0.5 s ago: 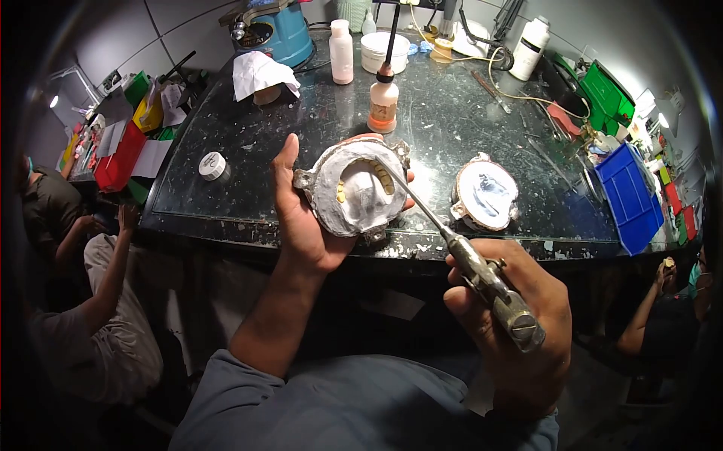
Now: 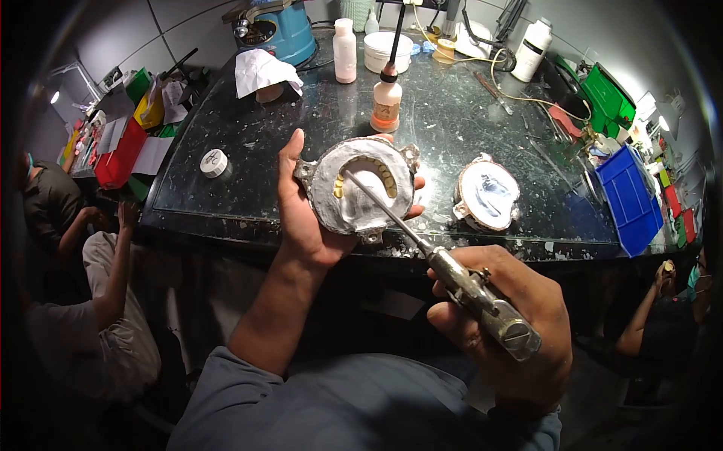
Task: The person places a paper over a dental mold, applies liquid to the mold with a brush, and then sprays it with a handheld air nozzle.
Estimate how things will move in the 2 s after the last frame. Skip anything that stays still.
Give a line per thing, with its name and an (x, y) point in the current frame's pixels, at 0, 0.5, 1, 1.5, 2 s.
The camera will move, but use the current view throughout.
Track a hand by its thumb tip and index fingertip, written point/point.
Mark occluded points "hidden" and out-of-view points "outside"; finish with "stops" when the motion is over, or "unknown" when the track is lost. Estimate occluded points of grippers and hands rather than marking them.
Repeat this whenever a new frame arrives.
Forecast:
metal handheld air nozzle: (463, 285) (465, 303) (473, 309) (466, 296) (462, 298)
left hand: (292, 130)/(388, 132) (293, 131)/(389, 131) (279, 139)/(378, 134) (283, 137)/(384, 135) (285, 135)/(385, 134)
right hand: (422, 324)/(442, 271) (425, 341)/(442, 291) (434, 343)/(454, 288) (427, 334)/(446, 284) (427, 336)/(442, 285)

